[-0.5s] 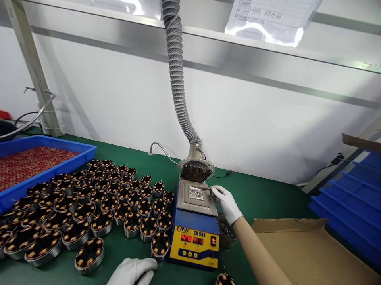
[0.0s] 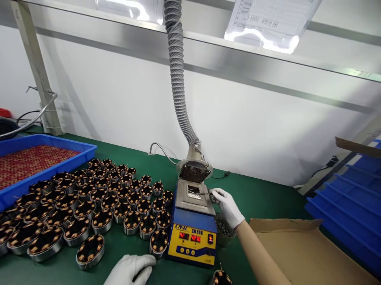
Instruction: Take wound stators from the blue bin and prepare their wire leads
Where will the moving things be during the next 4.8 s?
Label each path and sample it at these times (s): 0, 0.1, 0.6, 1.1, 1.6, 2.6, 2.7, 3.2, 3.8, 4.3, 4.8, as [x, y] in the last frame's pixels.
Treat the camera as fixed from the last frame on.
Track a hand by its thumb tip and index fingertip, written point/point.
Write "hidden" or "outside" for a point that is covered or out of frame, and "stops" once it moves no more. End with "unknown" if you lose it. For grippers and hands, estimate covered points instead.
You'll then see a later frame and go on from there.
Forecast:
thin metal scraper: [204, 193] [204, 190] [206, 195] [205, 195] [207, 193] [203, 198] [203, 196] [203, 199] [201, 198] [201, 199] [188, 209]
right hand: [211, 190]/[211, 193] [214, 188]/[213, 191] [216, 194]/[216, 198] [212, 193]/[212, 195] [214, 191]/[213, 193] [210, 198]/[208, 197] [210, 196]/[208, 196] [211, 198]/[210, 198] [212, 196]/[210, 199] [209, 196]/[206, 197] [196, 223]/[192, 219]

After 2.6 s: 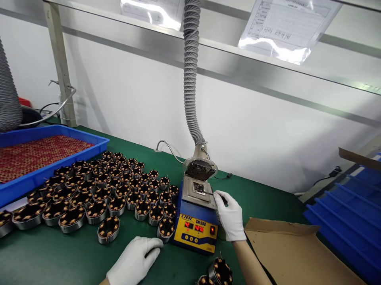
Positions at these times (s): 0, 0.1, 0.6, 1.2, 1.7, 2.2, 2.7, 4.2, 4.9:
copper-wound stator: [166, 229] [166, 229] [166, 229] [166, 229] [166, 229] [166, 229] [166, 229] outside outside
thin metal scraper: [208, 193] [208, 191] [209, 193] [206, 193] [207, 193] [196, 201] [204, 206] [235, 238] [235, 238]
left hand: [157, 249]/[164, 247] [157, 248]/[164, 246] [157, 248]/[163, 247] [157, 249]/[163, 247] [157, 249]/[164, 247] [157, 249]/[163, 248] [157, 248]/[163, 247] outside unknown
right hand: [215, 193]/[213, 193] [215, 192]/[213, 192] [216, 193]/[214, 193] [217, 192]/[215, 195] [214, 192]/[211, 192] [202, 213]/[198, 210] [212, 225]/[204, 217] outside outside

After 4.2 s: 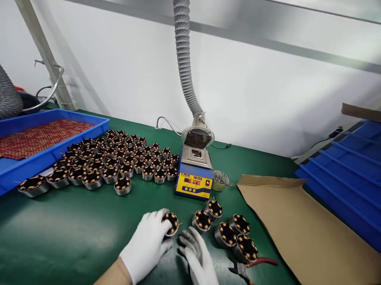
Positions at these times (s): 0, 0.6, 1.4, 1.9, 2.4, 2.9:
copper-wound stator: [170, 224] [173, 239] [179, 271] [182, 274] [184, 278] [175, 272]
right hand: [189, 244]/[187, 227] [226, 248]/[220, 256] [188, 259]/[171, 254] [192, 255]/[170, 254] [192, 256]/[168, 267] [158, 284]/[174, 254]

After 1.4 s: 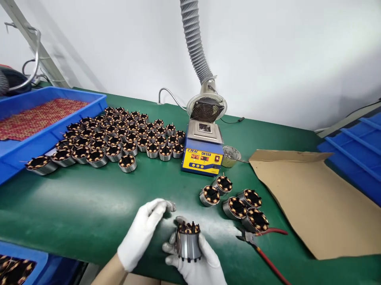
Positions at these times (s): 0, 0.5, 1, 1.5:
copper-wound stator: [188, 241] [192, 244] [193, 248] [185, 240]
left hand: [171, 216]/[176, 215] [175, 210]/[177, 214] [177, 212]/[174, 210] [170, 206]/[172, 197]
right hand: [198, 232]/[179, 226] [202, 229]/[179, 226] [201, 229]/[178, 238] [169, 250]/[183, 225]

